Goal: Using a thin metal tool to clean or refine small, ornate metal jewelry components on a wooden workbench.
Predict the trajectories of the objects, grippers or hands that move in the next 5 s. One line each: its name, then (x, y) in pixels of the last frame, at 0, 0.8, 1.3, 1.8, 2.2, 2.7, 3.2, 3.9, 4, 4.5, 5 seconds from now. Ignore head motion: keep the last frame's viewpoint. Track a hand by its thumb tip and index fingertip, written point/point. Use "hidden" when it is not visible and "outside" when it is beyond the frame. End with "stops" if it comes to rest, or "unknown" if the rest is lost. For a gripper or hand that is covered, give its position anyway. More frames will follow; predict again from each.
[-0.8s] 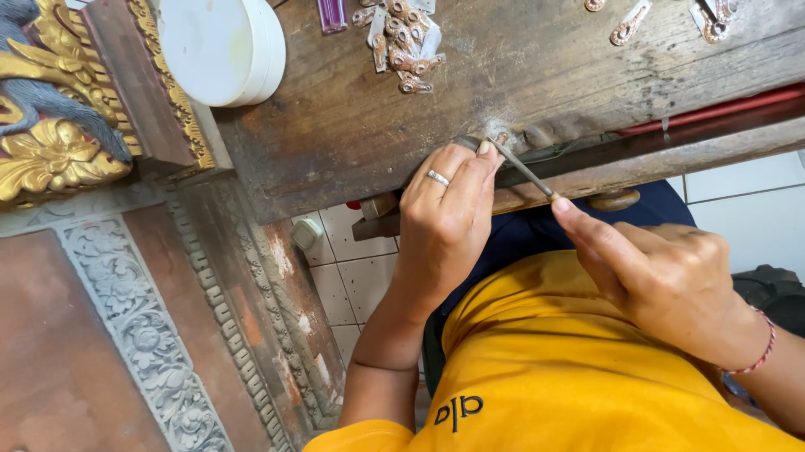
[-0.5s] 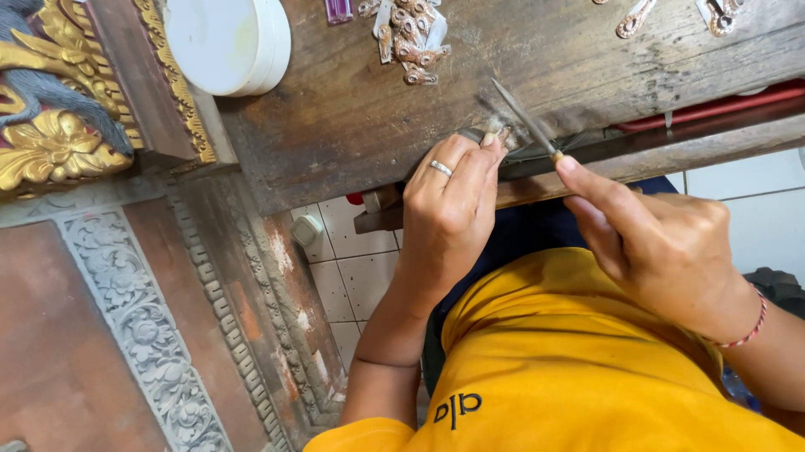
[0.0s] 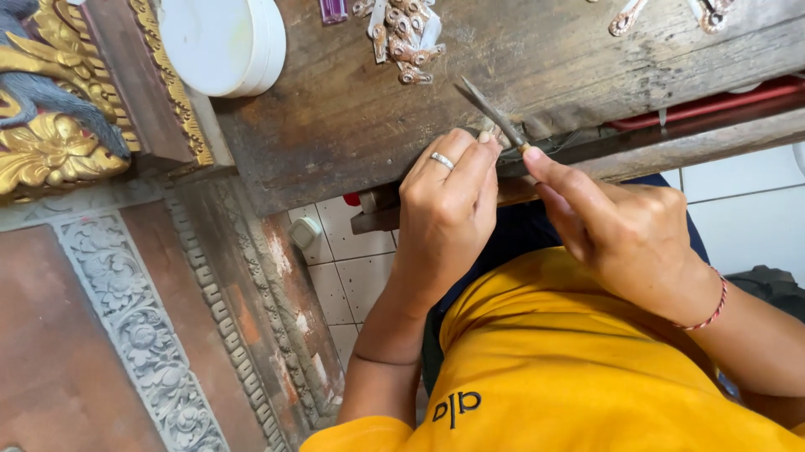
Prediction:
thin metal file: (496, 117) (497, 113) (509, 151) (525, 157) (511, 114) (529, 166) (539, 146) (534, 135) (527, 162) (511, 115) (505, 151)
right hand: (555, 189)/(533, 157) (558, 191)/(534, 155) (566, 223)/(543, 190) (569, 231)/(564, 196) (561, 198)/(553, 156) (578, 238)/(566, 202) (589, 223)/(581, 185) (577, 215)/(576, 174) (575, 230)/(568, 198) (560, 198)/(552, 156) (569, 213)/(539, 185)

